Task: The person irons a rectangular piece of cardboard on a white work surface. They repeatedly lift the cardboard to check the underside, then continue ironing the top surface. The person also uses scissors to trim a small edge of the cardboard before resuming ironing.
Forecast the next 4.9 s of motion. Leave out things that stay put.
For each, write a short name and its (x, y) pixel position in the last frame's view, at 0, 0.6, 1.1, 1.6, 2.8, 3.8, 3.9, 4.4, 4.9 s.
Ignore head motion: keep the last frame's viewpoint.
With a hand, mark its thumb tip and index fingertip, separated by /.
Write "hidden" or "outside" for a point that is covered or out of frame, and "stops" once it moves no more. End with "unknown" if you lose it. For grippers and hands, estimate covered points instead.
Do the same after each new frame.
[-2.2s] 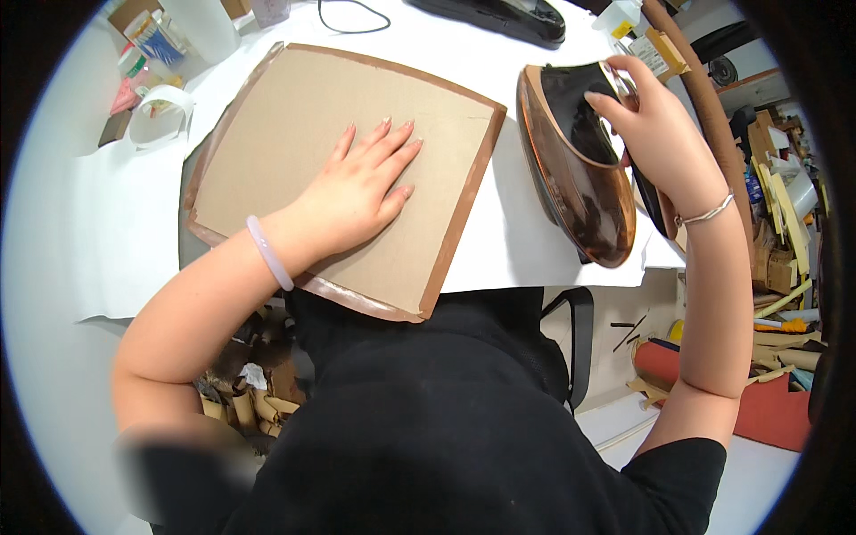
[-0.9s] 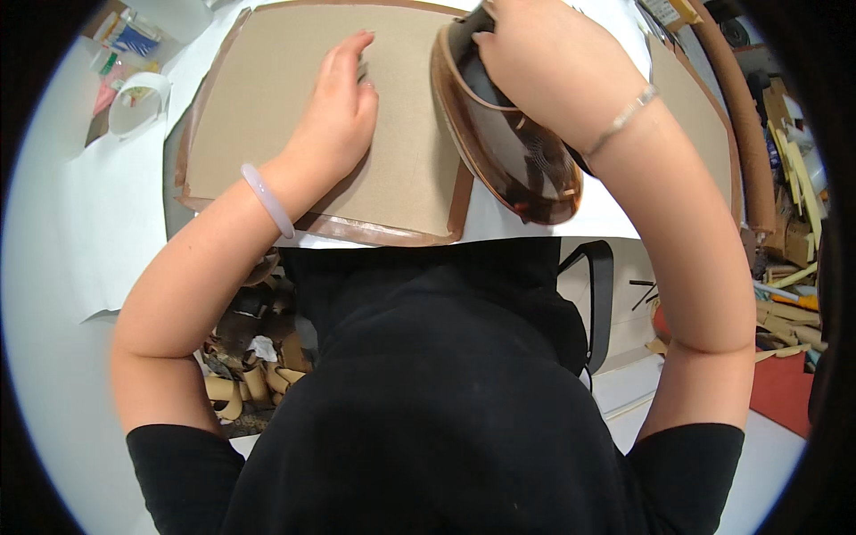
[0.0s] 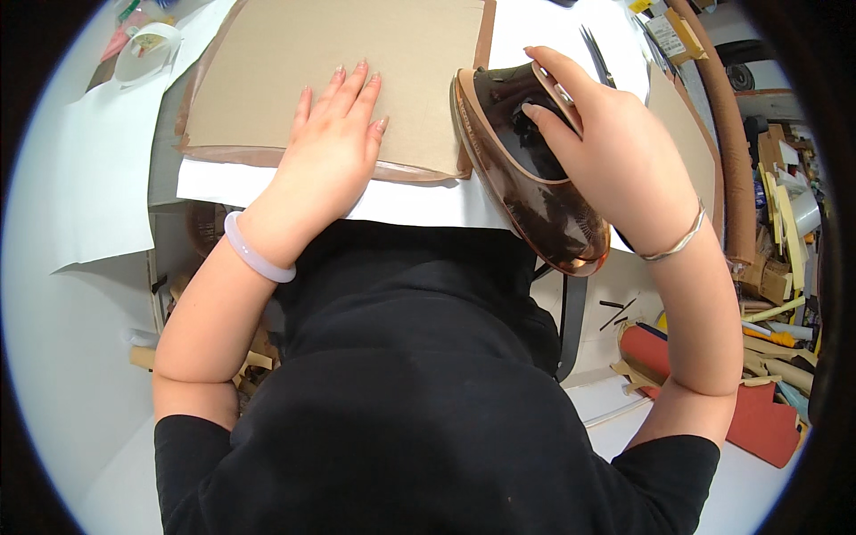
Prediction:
cardboard panel covered in brown fabric: (348, 62) (338, 75) (367, 77) (381, 94) (390, 85) (376, 103) (391, 120) hidden hidden
black and bronze cordless iron: (532, 160) (505, 146) (664, 124) (685, 191) (542, 197) (704, 181) (726, 206) (773, 244) (723, 178)
left hand: (376, 122)/(374, 78) (363, 121)/(370, 80) (379, 166)/(390, 115) (430, 268)/(443, 175) (388, 178)/(422, 147) (468, 231)/(469, 190) (460, 247)/(464, 201) unknown
right hand: (548, 108)/(539, 56) (516, 92)/(512, 45) (726, 128)/(742, 74) (741, 212)/(777, 165) (606, 213)/(557, 150) (750, 227)/(783, 188) (768, 252)/(803, 226) (788, 311)/(819, 308) (769, 270)/(781, 221)

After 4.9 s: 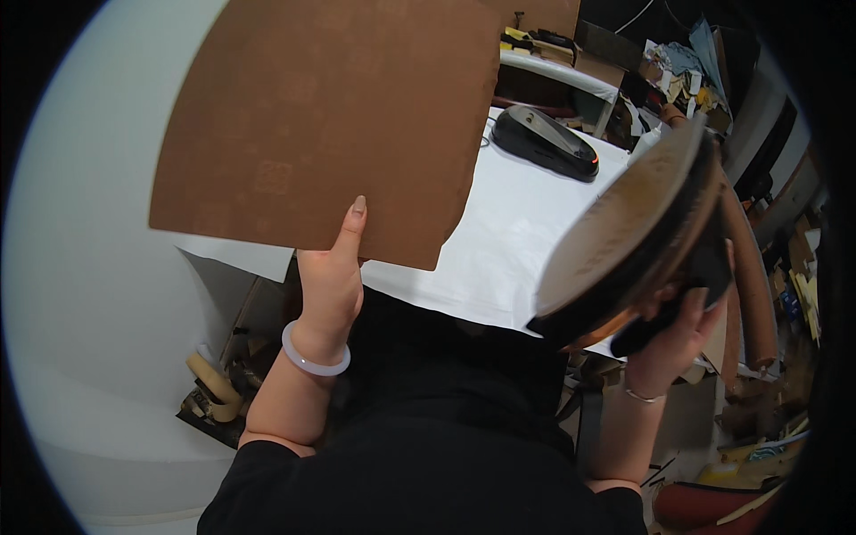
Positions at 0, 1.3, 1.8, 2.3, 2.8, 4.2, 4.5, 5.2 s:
cardboard panel covered in brown fabric: (328, 114) (382, 145) (347, 104) (334, 103) (385, 113) (350, 98) (375, 96) (415, 127)
black and bronze cordless iron: (642, 247) (545, 227) (570, 212) (581, 172) (594, 187) (590, 176) (599, 178) (602, 187)
left hand: (357, 203)/(353, 182) (386, 216)/(371, 184) (363, 212)/(335, 175) (390, 228)/(376, 198) (368, 235)/(350, 195) (365, 251)/(346, 207) (356, 245)/(338, 199) (366, 240)/(361, 204)
right hand: (699, 287)/(708, 253) (596, 233)/(604, 205) (624, 223)/(632, 199) (644, 198)/(656, 169) (660, 205)/(663, 181) (648, 205)/(661, 185) (659, 211)/(668, 189) (656, 214)/(658, 193)

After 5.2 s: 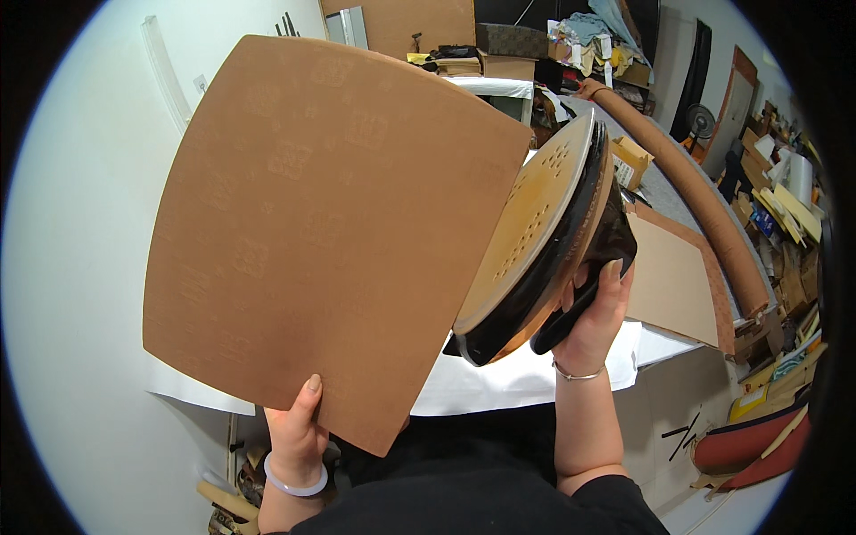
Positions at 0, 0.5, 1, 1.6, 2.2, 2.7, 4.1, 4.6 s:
cardboard panel covered in brown fabric: (325, 234) (326, 235) (324, 239) (289, 228) (320, 229) (270, 245) (223, 276) (225, 269)
black and bronze cordless iron: (546, 241) (534, 247) (502, 263) (529, 246) (524, 253) (485, 273) (460, 276) (409, 329)
left hand: (313, 382)/(296, 338) (308, 381)/(290, 342) (306, 380)/(296, 342) (295, 390)/(275, 352) (305, 385)/(292, 343) (317, 340)/(292, 311) (273, 326)/(247, 300) (271, 324)/(255, 301)
right hand: (615, 257)/(611, 223) (595, 252)/(587, 225) (562, 254)/(553, 228) (597, 251)/(583, 235) (578, 254)/(566, 238) (552, 270)/(548, 232) (517, 308)/(550, 236) (468, 356)/(447, 295)

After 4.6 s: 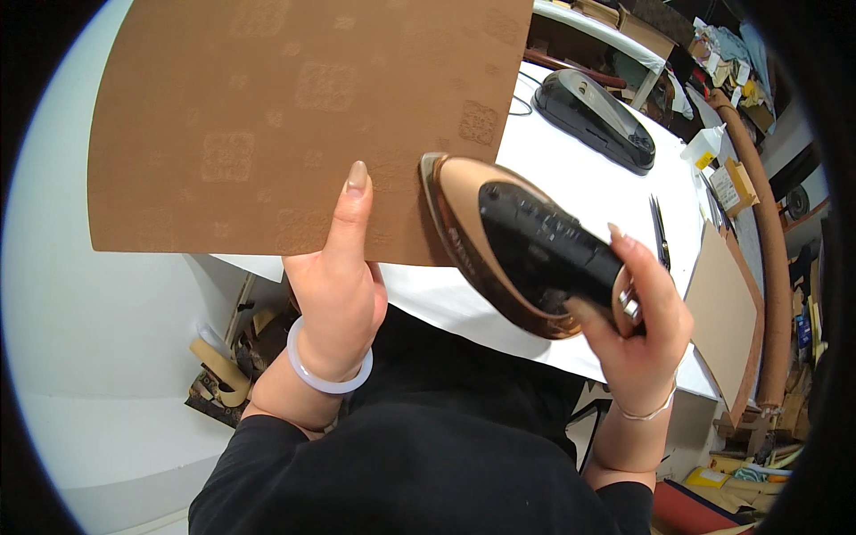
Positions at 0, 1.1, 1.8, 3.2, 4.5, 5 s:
cardboard panel covered in brown fabric: (314, 94) (348, 119) (391, 133) (446, 132) (487, 76) (557, 131)
black and bronze cordless iron: (528, 247) (647, 214) (610, 232) (611, 249) (681, 247) (675, 277)
left hand: (356, 180)/(341, 145) (330, 199)/(342, 162) (396, 202)/(377, 164) (412, 200)/(420, 168) (388, 242)/(395, 192) (433, 262)/(445, 215)
right hand: (572, 304)/(603, 231) (732, 255)/(707, 215) (695, 258)/(655, 225) (681, 277)/(642, 236) (743, 294)/(722, 251) (735, 307)/(700, 271)

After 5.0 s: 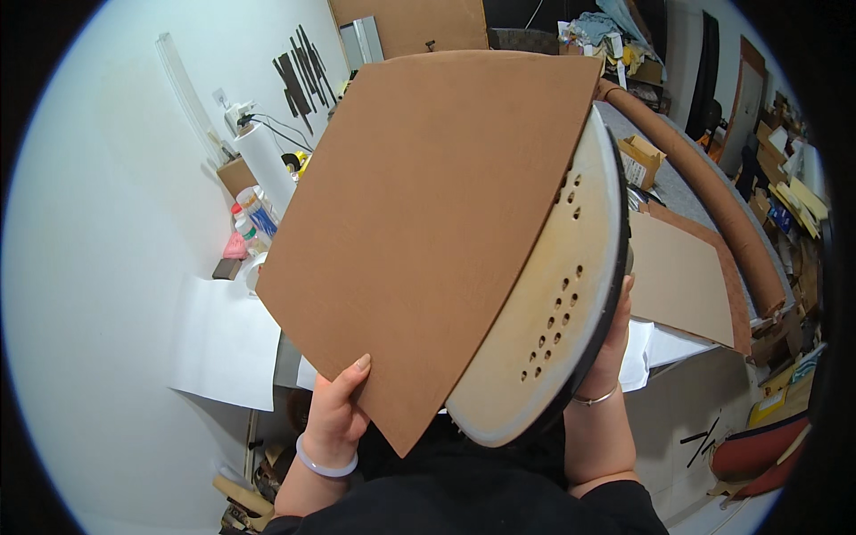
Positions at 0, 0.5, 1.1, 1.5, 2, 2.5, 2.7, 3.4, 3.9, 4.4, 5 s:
cardboard panel covered in brown fabric: (421, 227) (294, 213) (436, 374) (433, 349) (413, 330) (389, 352) (389, 352) (316, 364) (360, 282) (340, 277) (285, 325)
black and bronze cordless iron: (555, 288) (528, 258) (729, 260) (727, 265) (722, 286) (692, 294) (675, 276) (624, 294) (539, 308) (549, 303) (533, 297)
left hand: (361, 360)/(365, 324) (291, 349)/(278, 316) (339, 362)/(369, 352) (470, 368)/(458, 321) (421, 360)/(437, 331) (357, 421)/(374, 444) (410, 429)/(432, 439) (310, 439)/(306, 419) (312, 370)/(327, 332) (316, 365)/(321, 336) (359, 421)/(366, 364)
right hand: (629, 274)/(578, 268) (605, 254)/(586, 252) (774, 301)/(762, 285) (776, 304)/(758, 293) (789, 327)/(762, 320) (768, 320)/(765, 288) (752, 302)/(739, 261) (705, 307)/(683, 276) (627, 329)/(618, 262) (630, 318)/(623, 265) (604, 314)/(621, 258)

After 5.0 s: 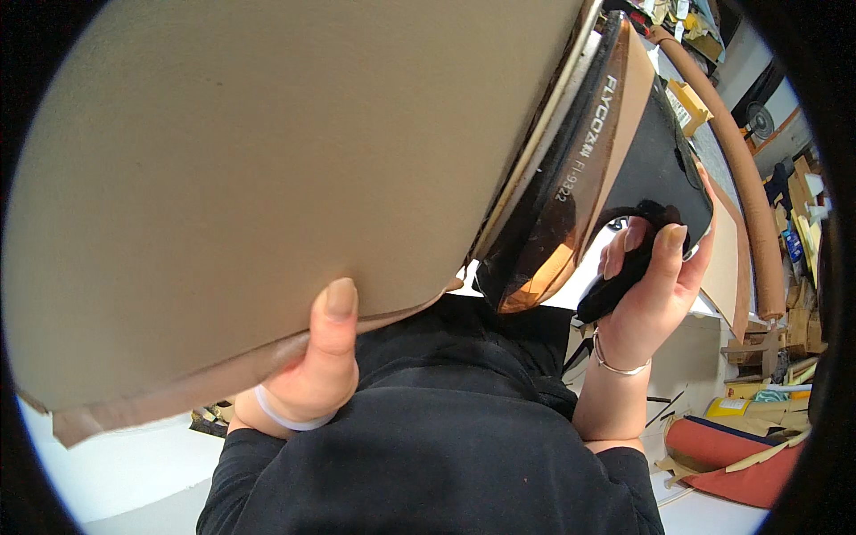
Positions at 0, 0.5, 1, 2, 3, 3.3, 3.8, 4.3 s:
cardboard panel covered in brown fabric: (267, 147) (358, 136) (391, 185) (387, 191) (387, 191) (387, 191) (387, 170) (389, 180)
black and bronze cordless iron: (588, 174) (622, 160) (555, 184) (539, 162) (524, 169) (492, 172) (527, 167) (518, 169)
left hand: (355, 284)/(372, 207) (365, 217)/(356, 197) (364, 242)/(396, 267) (377, 245)/(377, 202) (372, 245)/(379, 199) (379, 238)/(380, 197) (405, 206)/(391, 170) (398, 208)/(390, 173)
right hand: (674, 217)/(689, 170) (718, 189)/(705, 164) (598, 182)/(606, 122) (540, 129)/(550, 110) (520, 120)/(534, 103) (485, 117)/(504, 108) (511, 123)/(519, 99) (512, 122)/(517, 93)

